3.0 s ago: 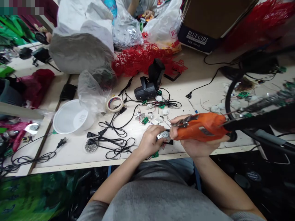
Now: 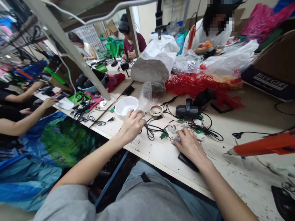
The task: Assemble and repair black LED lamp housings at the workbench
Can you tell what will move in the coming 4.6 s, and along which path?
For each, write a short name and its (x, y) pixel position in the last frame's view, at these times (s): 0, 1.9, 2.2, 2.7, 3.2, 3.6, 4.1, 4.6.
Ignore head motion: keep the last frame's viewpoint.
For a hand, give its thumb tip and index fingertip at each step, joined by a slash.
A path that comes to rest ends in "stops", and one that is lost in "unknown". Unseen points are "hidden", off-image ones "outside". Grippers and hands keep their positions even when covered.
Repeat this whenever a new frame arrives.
black-disc LED module with green circuit board and cord: (112, 110) (112, 110) (112, 110) (111, 111) (95, 103) (132, 114) (175, 156) (182, 160)
left hand: (144, 121)/(144, 125) (86, 108)/(81, 110) (94, 112)/(89, 112) (112, 114)/(109, 112) (98, 100)/(93, 102) (133, 118)/(127, 113) (173, 161)/(174, 155) (184, 165)/(179, 159)

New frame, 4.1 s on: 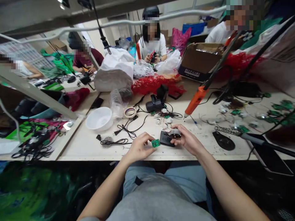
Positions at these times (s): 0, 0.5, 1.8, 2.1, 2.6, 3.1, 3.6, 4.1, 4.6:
black-disc LED module with green circuit board and cord: (156, 143) (163, 145) (166, 141) (166, 141) (165, 139) stops
soldering iron: (263, 142) (263, 142) (263, 142) (263, 142) (263, 142) (263, 142) (263, 142) (240, 148) (238, 174)
left hand: (155, 148)/(155, 142) (165, 147)/(161, 144) (165, 144)/(169, 135) (176, 157)/(174, 156) (178, 146)/(177, 149) (189, 144)/(191, 147) (191, 142)/(192, 145) (189, 140)/(190, 142) (188, 139)/(187, 142)
right hand: (175, 125)/(170, 128) (160, 124)/(164, 124) (181, 130)/(182, 138) (182, 132)/(182, 139) (179, 142)/(180, 145) (237, 143)/(235, 145) (215, 140)/(225, 138) (219, 136)/(232, 131) (225, 166)/(221, 157)

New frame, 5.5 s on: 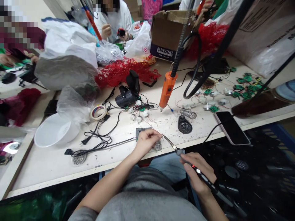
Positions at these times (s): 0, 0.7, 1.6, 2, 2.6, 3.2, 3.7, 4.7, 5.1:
black-disc LED module with green circuit board and cord: (157, 145) (157, 146) (141, 139) (144, 143) (182, 126) (183, 126) (183, 126) (163, 138) (160, 140)
soldering iron: (196, 170) (196, 172) (186, 151) (206, 162) (213, 159) (213, 158) (212, 157) (205, 164) (176, 155)
left hand: (162, 136)/(160, 138) (163, 136)/(160, 139) (164, 143)/(164, 148) (173, 135)/(175, 136) (181, 128)/(182, 127) (181, 127)/(182, 128) (181, 127)/(182, 128) (168, 140)/(166, 143) (161, 147)/(157, 148)
right hand: (185, 163)/(180, 155) (188, 166)/(182, 159) (178, 144)/(175, 141) (198, 156)/(196, 144) (203, 149)/(202, 141) (204, 148)/(201, 141) (202, 148)/(201, 141) (193, 153)/(195, 146) (163, 155)/(170, 141)

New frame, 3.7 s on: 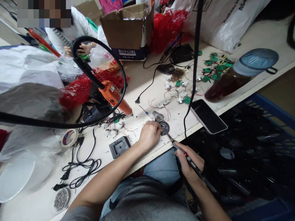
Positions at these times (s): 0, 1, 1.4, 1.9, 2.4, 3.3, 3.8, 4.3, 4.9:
black-disc LED module with green circuit board and cord: (161, 128) (137, 151) (134, 154) (135, 152) (136, 158) (124, 162) (122, 174) (113, 152) (117, 154)
soldering iron: (188, 159) (178, 173) (151, 168) (154, 164) (160, 161) (139, 173) (138, 188) (133, 170) (134, 169)
left hand: (159, 130)/(160, 130) (141, 153)/(142, 155) (133, 163)/(134, 163) (132, 158)/(137, 156) (136, 161)/(136, 154) (120, 165)/(124, 162) (123, 167)/(131, 166) (112, 156)/(114, 151) (117, 161)/(117, 153)
right hand: (179, 150)/(175, 143) (168, 161)/(164, 155) (141, 170)/(142, 154) (148, 158)/(144, 149) (151, 158)/(149, 148) (130, 168)/(129, 156) (129, 178)/(123, 168) (122, 169)/(124, 158) (124, 171)/(127, 157)

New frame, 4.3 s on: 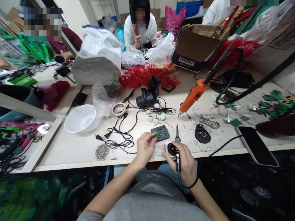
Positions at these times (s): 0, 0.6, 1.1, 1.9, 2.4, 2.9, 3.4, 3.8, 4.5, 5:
black-disc LED module with green circuit board and cord: (159, 134) (159, 137) (158, 140) (157, 138) (157, 139) (158, 137) (158, 136) (158, 136) (160, 136) (161, 136)
soldering iron: (178, 155) (175, 156) (164, 148) (164, 143) (165, 144) (167, 142) (167, 141) (169, 142) (191, 143) (189, 148)
left hand: (155, 137)/(158, 134) (158, 143)/(158, 137) (156, 142)/(157, 139) (153, 144)/(158, 144) (156, 142)/(156, 144) (155, 137)/(155, 138) stops
right hand: (165, 151)/(171, 142) (163, 153)/(170, 143) (161, 142)/(154, 135) (163, 138)/(153, 135) (160, 139)/(154, 137) (160, 138)/(154, 133) (162, 137)/(156, 133) (162, 138)/(157, 134) (185, 140)/(177, 136) (182, 141)/(175, 141)

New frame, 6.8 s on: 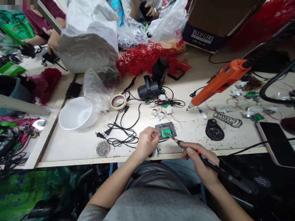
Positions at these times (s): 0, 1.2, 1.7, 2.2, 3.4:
black-disc LED module with green circuit board and cord: (166, 133) (167, 132) (167, 133) (167, 132) (58, 172)
soldering iron: (202, 157) (274, 144) (274, 144) hidden hidden
left hand: (158, 134)/(159, 136) (161, 132)/(159, 133) (137, 135)/(140, 134) (126, 146)/(127, 143) unknown
right hand: (187, 147)/(180, 145) (229, 175)/(215, 166) unknown

